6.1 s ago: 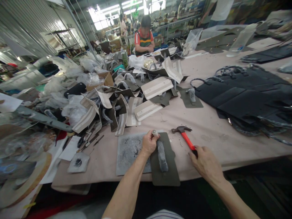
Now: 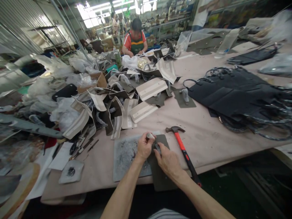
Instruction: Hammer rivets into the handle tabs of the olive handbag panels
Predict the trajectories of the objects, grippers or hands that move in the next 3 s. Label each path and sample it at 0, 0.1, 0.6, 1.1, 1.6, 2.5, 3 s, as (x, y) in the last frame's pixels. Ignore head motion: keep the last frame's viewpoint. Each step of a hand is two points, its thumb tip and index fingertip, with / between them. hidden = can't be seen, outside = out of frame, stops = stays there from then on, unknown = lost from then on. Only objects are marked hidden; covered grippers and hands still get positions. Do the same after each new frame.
red-handled claw hammer: (183, 151) (183, 151) (183, 151) (185, 150) (178, 153) (181, 145) (187, 145)
metal rivet setting punch: (150, 136) (151, 138) (152, 137) (157, 137) stops
left hand: (154, 138)/(152, 135) (155, 138)/(153, 136) (155, 138)/(155, 137) (159, 141)/(160, 138) (158, 141)/(160, 139) stops
right hand: (157, 150)/(158, 145) (156, 152)/(157, 146) (157, 159)/(158, 149) (176, 153)/(179, 146) (178, 153)/(180, 156) (180, 146)/(187, 151) (183, 147)/(187, 152)

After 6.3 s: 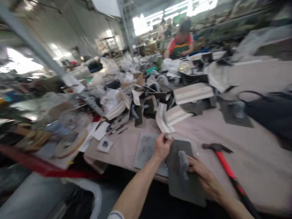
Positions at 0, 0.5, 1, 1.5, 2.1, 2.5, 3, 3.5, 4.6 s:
red-handled claw hammer: (229, 172) (229, 172) (229, 172) (237, 176) (244, 159) (252, 144) (219, 156) (226, 159) (238, 175)
metal rivet setting punch: (167, 137) (174, 138) (177, 140) (178, 140) (182, 142) (182, 141) (182, 143) (182, 143) (175, 138)
left hand: (176, 140)/(174, 138) (181, 140)/(179, 138) (182, 141)/(180, 139) (182, 144)/(182, 141) (183, 146)/(185, 145) (183, 145)/(185, 146) (183, 147)/(185, 146) (183, 147)/(185, 146) (183, 142)/(180, 139)
right hand: (193, 172)/(189, 173) (196, 171)/(191, 174) (197, 173)/(190, 174) (230, 179)/(232, 174) (236, 160)/(233, 168) (239, 150)/(245, 161) (218, 158)/(224, 166) (215, 162)/(217, 159) (191, 163)/(183, 156)

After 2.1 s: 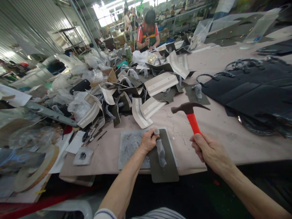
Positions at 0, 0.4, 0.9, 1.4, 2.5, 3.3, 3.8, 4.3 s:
red-handled claw hammer: (198, 134) (198, 121) (183, 136) (189, 137) (198, 146) (198, 146) (197, 144) hidden
metal rivet setting punch: (156, 132) (156, 131) (157, 132) (156, 133) (149, 130) (153, 130) (154, 131) (158, 133)
left hand: (157, 135)/(159, 134) (157, 135)/(159, 134) (158, 136)/(159, 134) (158, 136)/(159, 135) (156, 132)/(153, 130) (160, 132)/(157, 128) (159, 132)/(157, 131) (160, 136)/(162, 135)
right hand: (193, 136)/(192, 143) (191, 129)/(196, 136) (181, 139)/(187, 144) (182, 142)/(183, 139) (165, 149)/(158, 144) (164, 150)/(155, 148) (195, 149)/(196, 143) unknown

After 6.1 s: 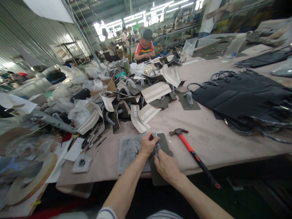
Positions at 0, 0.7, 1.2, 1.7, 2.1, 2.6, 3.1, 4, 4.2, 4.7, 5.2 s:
red-handled claw hammer: (192, 152) (192, 152) (192, 152) (192, 152) (192, 152) (192, 152) (189, 149) (185, 143) (184, 142) (193, 147) (193, 147)
metal rivet setting punch: (154, 136) (146, 138) (140, 139) (138, 139) (138, 137) (153, 133) (156, 133) (159, 135) (160, 138) (159, 136) (141, 120)
olive panel with wrapped handle: (161, 159) (100, 148) hidden hidden hidden hidden hidden hidden hidden hidden hidden
olive panel with wrapped handle: (137, 119) (137, 119) (133, 115) (142, 118) (167, 160) (166, 158) (166, 158) (166, 158) (166, 158) (166, 158) (159, 148)
right hand: (157, 155)/(158, 154) (120, 156)/(118, 156) (129, 127)/(135, 122) (146, 120)/(144, 118) (174, 159)/(173, 149) (175, 154)/(174, 148) (192, 154)/(192, 152) unknown

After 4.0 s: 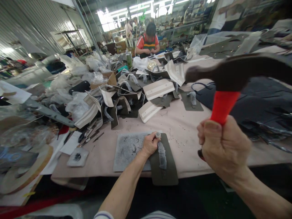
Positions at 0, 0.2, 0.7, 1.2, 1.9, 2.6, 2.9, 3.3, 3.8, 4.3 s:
red-handled claw hammer: (185, 147) (184, 145) (193, 151) (193, 151) (193, 151) (192, 150) (192, 151) (189, 152) (203, 132) (190, 142)
metal rivet setting punch: (158, 136) (158, 139) (158, 137) (141, 119) (153, 132) (157, 133) (159, 133) (163, 134) stops
olive panel with wrapped handle: (163, 159) (163, 159) (163, 159) (157, 149) (165, 159) stops
left hand: (159, 139)/(161, 138) (159, 140)/(161, 138) (159, 140)/(161, 138) (148, 121)/(145, 118) (159, 134)/(156, 131) (162, 135)/(160, 133) (162, 136)/(162, 135) (164, 138)/(166, 138) stops

